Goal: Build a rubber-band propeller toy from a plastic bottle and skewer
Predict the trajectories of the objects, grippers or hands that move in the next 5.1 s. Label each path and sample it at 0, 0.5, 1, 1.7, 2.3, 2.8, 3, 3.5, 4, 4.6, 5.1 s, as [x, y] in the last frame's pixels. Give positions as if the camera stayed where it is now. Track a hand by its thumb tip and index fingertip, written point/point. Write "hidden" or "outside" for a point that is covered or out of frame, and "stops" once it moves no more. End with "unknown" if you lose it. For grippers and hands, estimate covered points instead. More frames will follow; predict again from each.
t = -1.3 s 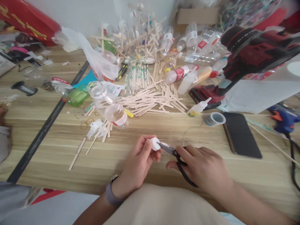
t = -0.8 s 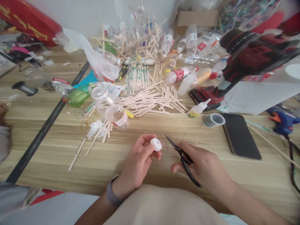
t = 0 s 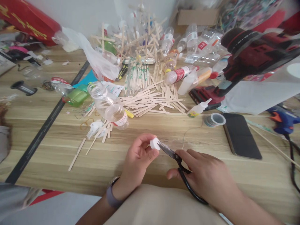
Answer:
white bottle cap with a hole: [155, 144] [155, 146] [157, 146] [158, 147] [156, 151] [155, 151] [155, 151] [155, 148] [157, 149] [152, 144] [147, 133]
black-handled scissors: [178, 159] [179, 159] [180, 157] [181, 159] [183, 159] [179, 160] [179, 161] [187, 144] [190, 141] [192, 140] [187, 137]
left hand: [158, 149]/[154, 138] [159, 150]/[155, 141] [157, 146]/[156, 137] [157, 147]/[157, 139] [153, 140]/[163, 145] [153, 138]/[159, 148] [154, 139]/[159, 150] [153, 141]/[153, 143] [154, 142]/[156, 149] [156, 149]/[148, 149] [151, 142]/[154, 140]
right hand: [169, 173]/[178, 160] [170, 165]/[180, 158] [172, 165]/[180, 156] [172, 168]/[182, 155] [175, 165]/[181, 155] [172, 168]/[177, 155] [172, 167]/[179, 156] [182, 145]/[186, 141] [191, 144]/[190, 137] [198, 143]/[191, 135] [192, 140]/[188, 133]

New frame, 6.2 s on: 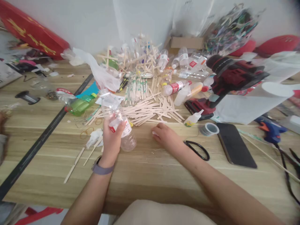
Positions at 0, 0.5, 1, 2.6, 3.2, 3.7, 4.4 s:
black-handled scissors: [190, 146] [190, 146] [190, 146] [190, 126] [192, 135] [187, 138] [168, 134]
clear plastic bottle with red and white label: [119, 126] [116, 125] [113, 124] [135, 134] [135, 139] [137, 142] [138, 145]
right hand: [154, 136]/[152, 135] [138, 221]/[130, 176] [171, 159]/[170, 137] [186, 130]/[178, 123] [190, 129]/[179, 128] [183, 137]/[174, 138] [161, 134]/[157, 135]

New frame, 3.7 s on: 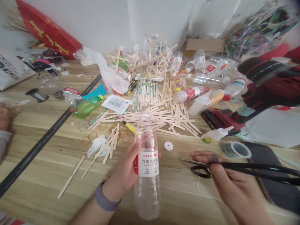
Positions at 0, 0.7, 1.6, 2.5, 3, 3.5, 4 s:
black-handled scissors: [216, 166] [189, 157] [191, 141] [195, 159] [194, 160] [196, 161] [196, 164]
clear plastic bottle with red and white label: [147, 165] [150, 173] [160, 173] [159, 177] [159, 178] [161, 182] [160, 182]
left hand: [138, 140]/[150, 138] [146, 146]/[154, 143] [160, 145]/[162, 144] [153, 144]/[163, 146] [151, 142]/[164, 148] [159, 152]/[164, 146] [158, 152]/[163, 145]
right hand: [209, 162]/[194, 160] [179, 156]/[172, 154] [186, 142]/[185, 142] [184, 154]/[188, 160] [182, 154]/[187, 160] [185, 156]/[191, 165] [185, 160]/[189, 164]

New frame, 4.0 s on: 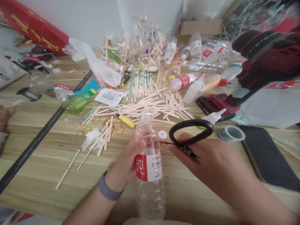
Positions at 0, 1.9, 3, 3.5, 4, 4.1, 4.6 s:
black-handled scissors: [184, 147] [179, 150] [183, 155] [182, 165] [184, 157] [182, 164] [181, 163]
clear plastic bottle with red and white label: [149, 167] [150, 170] [154, 177] [156, 180] stops
left hand: [146, 138]/[154, 133] [160, 150]/[156, 137] [166, 153]/[161, 144] [169, 154]/[164, 148] [168, 154]/[165, 147] [168, 154]/[165, 150] [167, 153]/[166, 151]
right hand: [171, 143]/[179, 148] [172, 149]/[174, 156] [175, 157]/[181, 168] [178, 158]/[182, 166] [177, 158]/[183, 169] [180, 158]/[183, 167] [178, 158]/[182, 167]

